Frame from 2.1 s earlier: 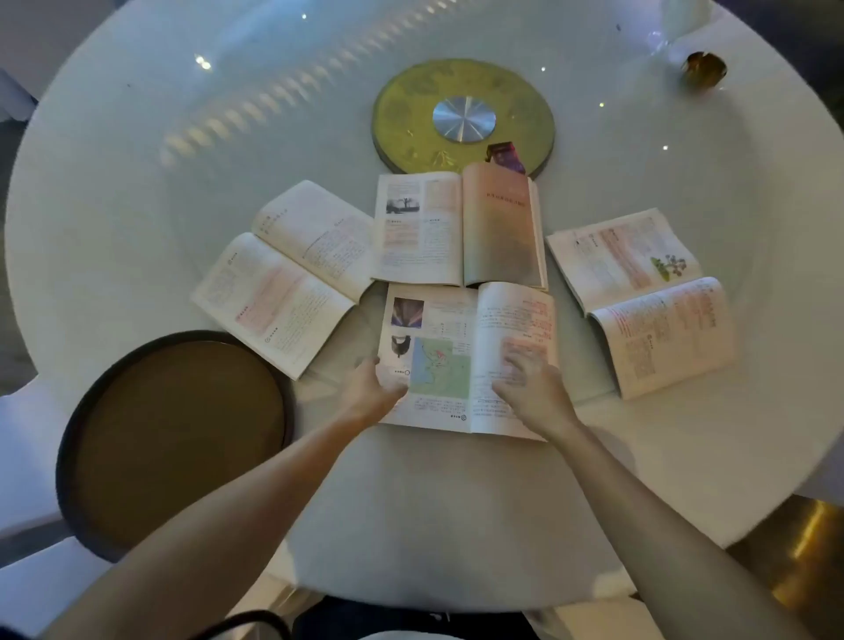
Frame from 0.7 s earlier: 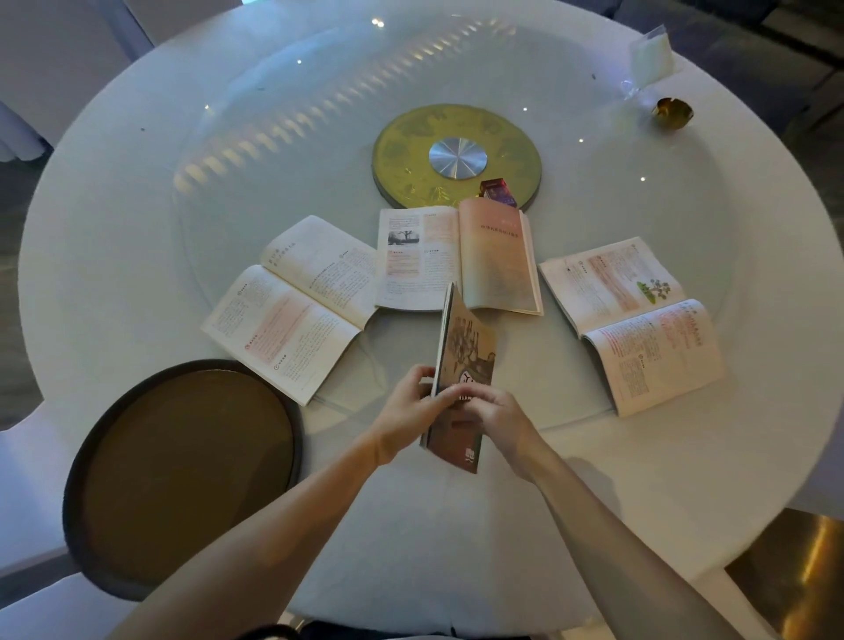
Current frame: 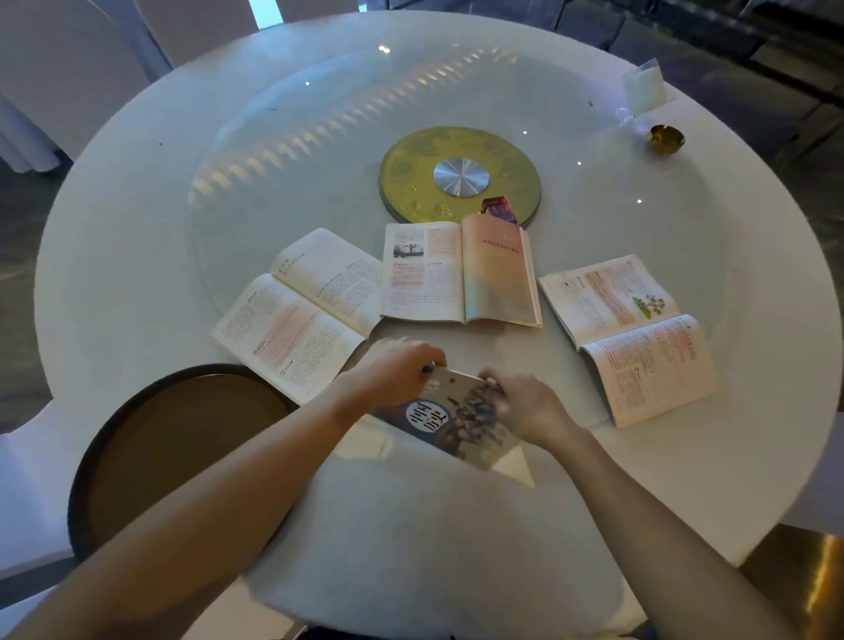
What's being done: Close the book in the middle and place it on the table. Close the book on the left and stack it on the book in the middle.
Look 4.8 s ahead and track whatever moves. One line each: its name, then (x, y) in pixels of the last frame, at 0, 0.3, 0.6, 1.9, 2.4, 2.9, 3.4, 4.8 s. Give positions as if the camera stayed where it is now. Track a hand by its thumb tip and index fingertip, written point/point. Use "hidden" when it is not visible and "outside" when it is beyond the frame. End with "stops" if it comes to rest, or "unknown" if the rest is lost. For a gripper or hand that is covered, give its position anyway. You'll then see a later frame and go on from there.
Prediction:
world history book with plain beige, pink and blue cover: (306, 310) (306, 310) (306, 310) (306, 310) (310, 317) (271, 338) (277, 340) (398, 363)
left hand: (431, 373)/(444, 359) (397, 380)/(372, 353) (391, 432)/(380, 428) (266, 332)/(235, 332) (234, 326)/(227, 328) (186, 290)/(188, 281) (231, 290)/(233, 290) (364, 344)/(371, 337)
right hand: (489, 391)/(479, 388) (500, 410)/(490, 401) (487, 432)/(479, 422) (346, 299)/(352, 279) (348, 272)/(356, 256) (325, 290)/(355, 272) (322, 311)/(327, 328) (437, 366)/(429, 370)

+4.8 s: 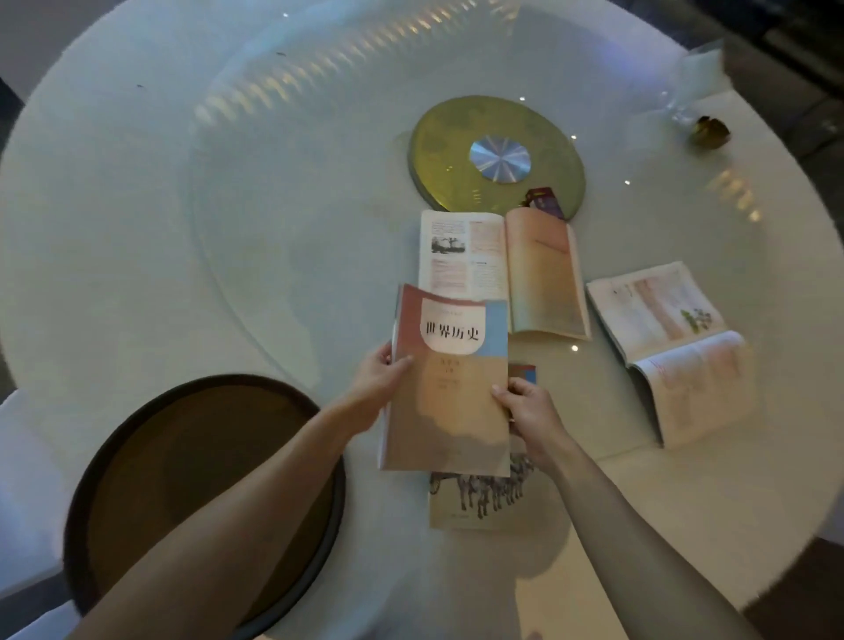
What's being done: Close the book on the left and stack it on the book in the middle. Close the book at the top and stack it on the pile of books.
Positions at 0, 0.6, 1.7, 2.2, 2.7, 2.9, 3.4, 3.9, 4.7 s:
world history book with plain beige, pink and blue cover: (448, 383) (488, 444) (473, 450) stops
Chinese history textbook with golden relief cover: (506, 273) (506, 273) (507, 275) (504, 273) (505, 266) (506, 272) (480, 307) (506, 357) (519, 392)
left hand: (418, 365)/(421, 353) (445, 446)/(443, 439) (452, 293)/(433, 300) (447, 300)/(442, 299) (454, 288)/(450, 267) (494, 294)/(489, 281) (489, 326)/(491, 320) (488, 334)/(485, 335) (479, 410)/(476, 411)
right hand: (497, 391)/(486, 394) (541, 455)/(542, 467) (577, 303)/(585, 315) (559, 291)/(554, 296) (575, 286)/(566, 269) (539, 285)/(522, 277) (505, 367)/(492, 342) (566, 394)/(561, 378) (541, 453)/(545, 430)

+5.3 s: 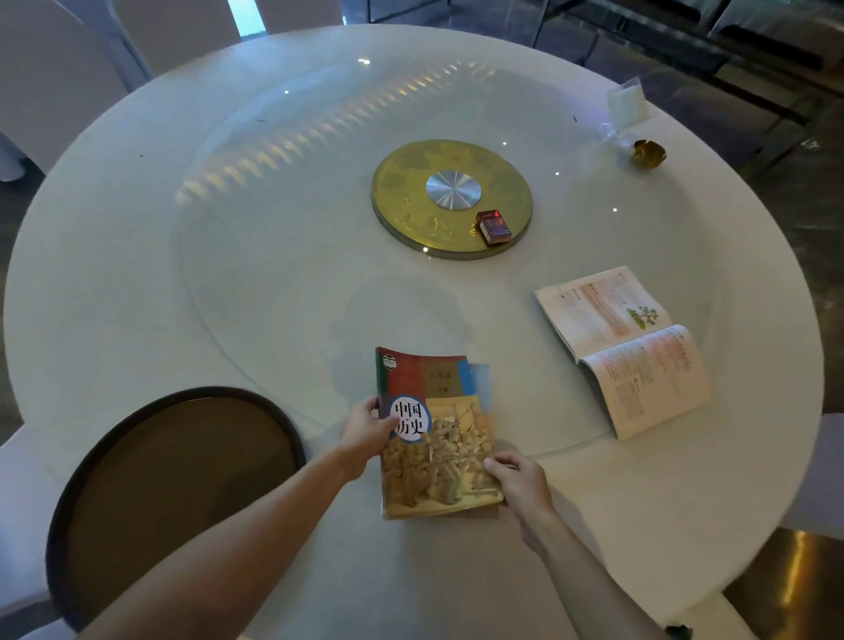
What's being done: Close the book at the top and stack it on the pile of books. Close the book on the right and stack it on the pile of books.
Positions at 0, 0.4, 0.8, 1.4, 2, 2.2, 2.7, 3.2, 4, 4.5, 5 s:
Chinese history textbook with golden relief cover: (437, 434) (442, 443) (440, 439) (444, 427) (437, 394) stops
world history textbook with warship cover: (625, 346) (625, 346) (625, 346) (625, 346) (625, 346) (625, 346) (616, 349) (601, 330) (578, 336) (586, 321) (536, 324)
left hand: (398, 419)/(396, 407) (402, 428)/(406, 411) (395, 423)/(385, 401) (391, 427)/(398, 426) (485, 355)/(469, 344) (572, 360)/(559, 360) (595, 374)/(600, 380) (552, 326)/(563, 331) (546, 335)/(538, 336) (538, 284)/(540, 299) (469, 285)/(475, 304)
right hand: (484, 463)/(482, 465) (495, 486)/(497, 493) (492, 471)/(496, 467) (490, 438)/(492, 442) (555, 374)/(548, 374) (645, 348)/(640, 351) (693, 372)/(690, 380) (691, 332)/(684, 330) (639, 351)/(642, 353) (669, 324)/(644, 323) (606, 301)/(602, 300)

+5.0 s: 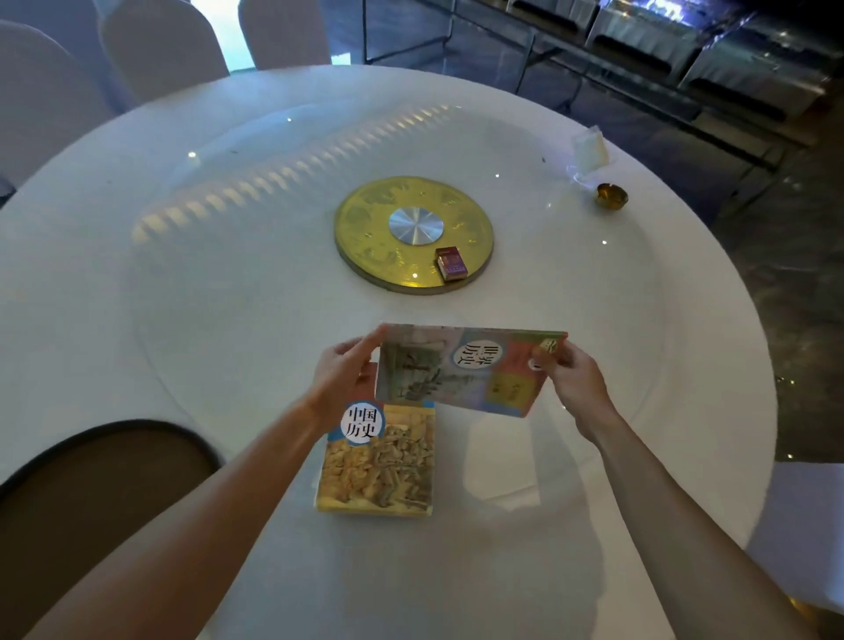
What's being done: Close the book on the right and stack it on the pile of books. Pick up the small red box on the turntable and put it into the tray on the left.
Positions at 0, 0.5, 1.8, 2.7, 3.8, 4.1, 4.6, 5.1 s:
world history textbook with warship cover: (467, 368) (411, 431) (387, 441) (385, 428) stops
small red box: (450, 264) (450, 264) (450, 264) (450, 264) (441, 280) (404, 288) (201, 369) (137, 498)
left hand: (386, 331)/(397, 349) (378, 438)/(386, 418) (336, 438)/(339, 441) (339, 400)/(328, 393) (431, 279)/(424, 281) (388, 291)/(387, 288) (180, 379)/(178, 375) (123, 518)/(122, 512)
right hand: (533, 348)/(531, 347) (410, 353)/(418, 347) (437, 451)/(429, 458) (435, 414)/(430, 421) (448, 284)/(451, 283) (407, 294)/(409, 288) (219, 377)/(211, 366) (138, 499)/(147, 487)

